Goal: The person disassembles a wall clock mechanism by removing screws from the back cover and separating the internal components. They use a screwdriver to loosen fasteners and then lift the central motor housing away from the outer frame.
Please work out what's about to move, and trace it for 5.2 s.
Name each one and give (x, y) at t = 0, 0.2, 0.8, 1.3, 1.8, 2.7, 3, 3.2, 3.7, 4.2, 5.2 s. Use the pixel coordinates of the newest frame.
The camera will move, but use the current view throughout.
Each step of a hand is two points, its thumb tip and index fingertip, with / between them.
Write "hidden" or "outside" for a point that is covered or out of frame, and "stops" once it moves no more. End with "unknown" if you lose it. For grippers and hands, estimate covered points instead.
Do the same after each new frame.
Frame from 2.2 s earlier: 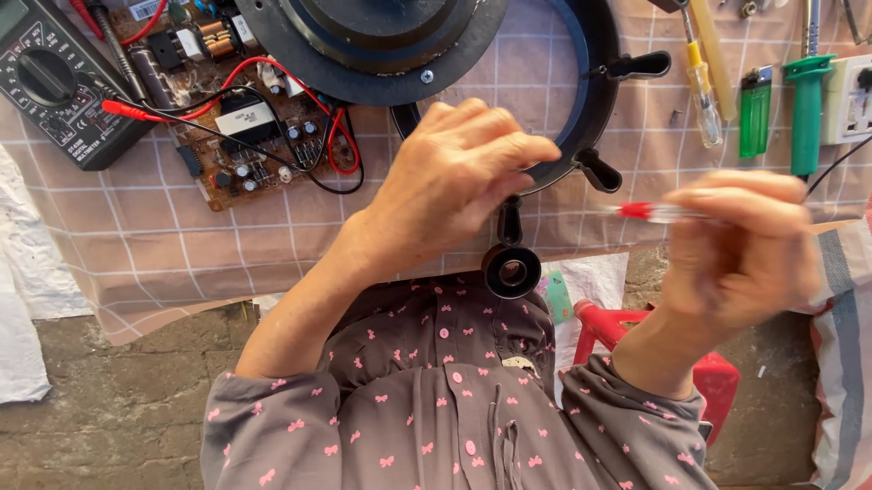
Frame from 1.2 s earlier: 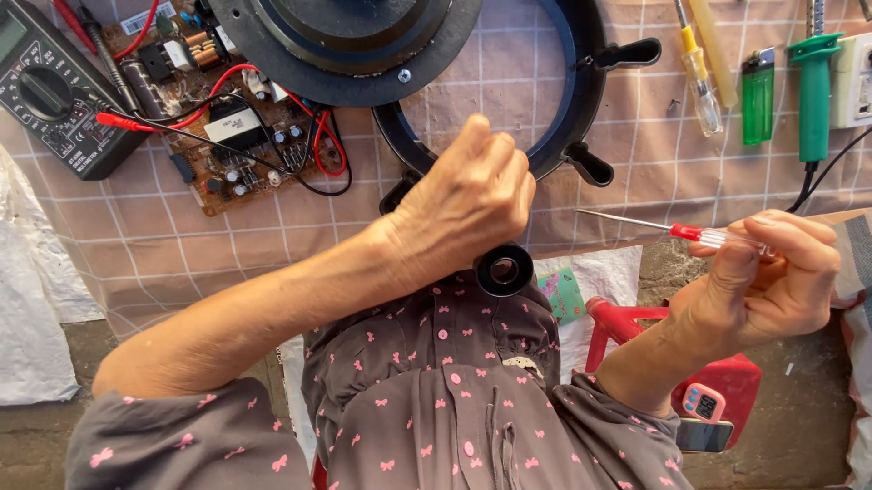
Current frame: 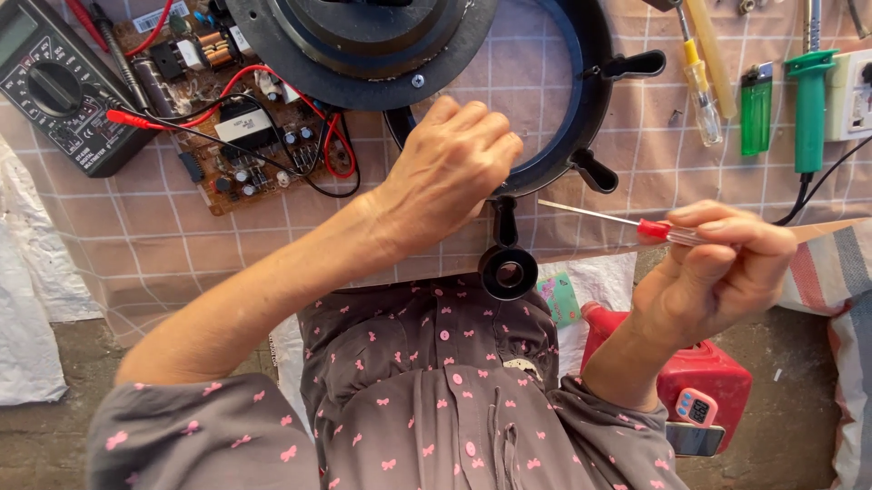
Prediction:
screwdriver with red and clear handle: (653, 230) (602, 226) (577, 209) (554, 203) (543, 199) (523, 217) (545, 210) (544, 215) (551, 207) (544, 212) (554, 208)
black ship-wheel and anchor clock frame: (497, 84) (495, 82) (491, 86) (484, 87) (477, 83) (469, 85) (473, 86) (477, 86) (478, 88) (469, 91) (471, 90)
left hand: (475, 153)/(495, 164) (483, 155)/(497, 153) (473, 157)/(479, 159) (551, 211)/(572, 176) (544, 201)/(529, 200) (552, 241)/(534, 217) (567, 222)/(530, 201) (571, 235)/(542, 210) (579, 221)/(542, 199) (566, 224)/(532, 207) (567, 219)/(548, 199)
right hand: (716, 250)/(709, 236) (661, 256)/(665, 239) (623, 232)/(634, 217) (568, 213)/(596, 199) (551, 200)/(610, 225) (530, 210)/(557, 226) (537, 237)/(620, 240) (531, 227)/(597, 243) (553, 224)/(618, 228) (555, 250)/(632, 212) (557, 209)/(616, 236)

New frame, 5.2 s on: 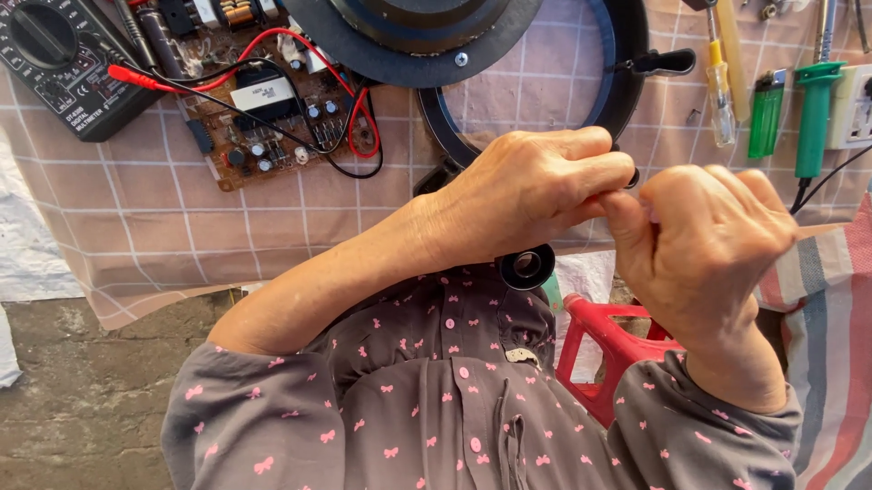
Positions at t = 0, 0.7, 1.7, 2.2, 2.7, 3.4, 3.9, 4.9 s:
screwdriver with red and clear handle: (604, 200) (589, 199) (594, 199) (592, 199) (583, 202) (604, 200) (604, 200) (694, 219)
left hand: (624, 211)/(596, 191) (604, 211)/(576, 194) (602, 208)/(586, 198) (607, 210)/(603, 196) (607, 202)/(580, 194) (624, 219)/(612, 197) (627, 210)/(596, 197) (513, 162)/(526, 176)
right hand: (609, 201)/(659, 231) (592, 216)/(647, 231) (593, 226)/(649, 208) (664, 171)/(634, 196) (609, 199)/(647, 228) (613, 213)/(655, 212) (622, 223)/(667, 222) (737, 240)/(756, 218)

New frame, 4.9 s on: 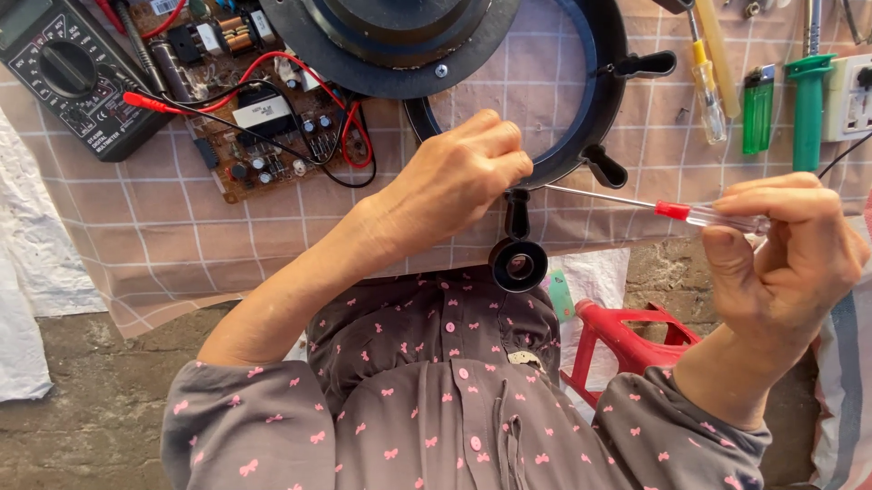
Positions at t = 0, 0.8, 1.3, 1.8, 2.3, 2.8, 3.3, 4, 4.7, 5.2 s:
screwdriver with red and clear handle: (672, 211) (679, 234) (681, 242) (628, 264) (589, 268) (586, 272) (554, 267) (547, 268) (579, 287) (584, 305)
black ship-wheel and anchor clock frame: (515, 79) (512, 77) (515, 76) (514, 78) (514, 78) (514, 78) (513, 71) (514, 69) (516, 108) (518, 122)
round black clock back cover with motor housing: (390, 14) (390, 14) (390, 14) (390, 14) outside outside outside outside outside outside
left hand: (497, 164)/(509, 176) (518, 160)/(510, 185) (525, 172)/(514, 193) outside outside outside outside outside outside outside
right hand: (712, 229)/(734, 208) (716, 255)/(734, 236) (726, 260)/(734, 239) (644, 231)/(632, 234) (591, 237)/(574, 243) (587, 238)/(573, 242) (500, 278)/(537, 230) (490, 290)/(534, 232) (525, 313)/(555, 253) (542, 320)/(568, 260)

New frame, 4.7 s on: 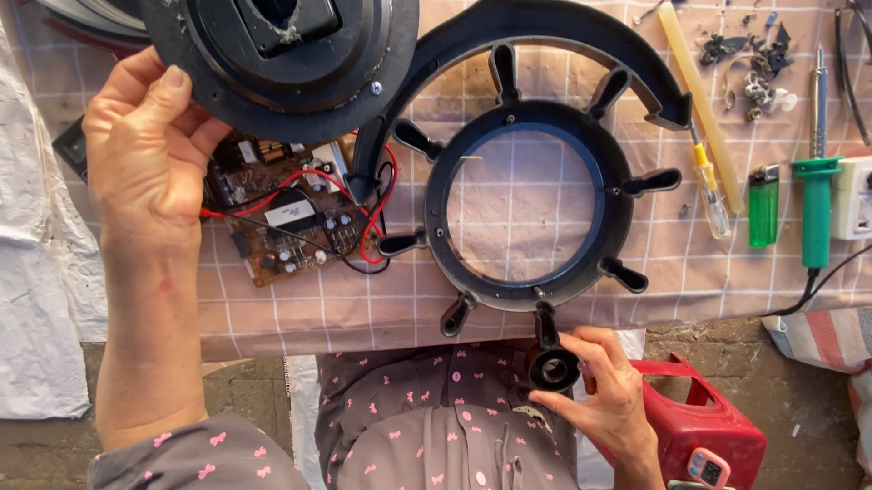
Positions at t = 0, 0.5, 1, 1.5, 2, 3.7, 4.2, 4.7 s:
screwdriver with red and clear handle: (585, 374) (591, 389) (676, 363) (760, 355) (755, 354) outside outside (866, 332)
black ship-wheel and anchor clock frame: (525, 204) (528, 211) (564, 203) (597, 200) (600, 194) (665, 253) (591, 218) (579, 193)
round black clock back cover with motor housing: (281, 27) (287, 18) (291, 22) (291, 20) (320, 42) (347, 104) stops
left hand: (188, 72)/(174, 54) (195, 70)/(179, 53) (203, 76)/(189, 58) (212, 72)/(197, 53) (228, 92)/(212, 75) (514, 221)/(534, 195) (433, 341)/(421, 293) (485, 330)/(486, 298)
right hand: (531, 394)/(562, 339) (549, 399)/(576, 341) (661, 351)/(659, 312) (771, 312)/(745, 288) (770, 317)/(750, 286) outside unknown

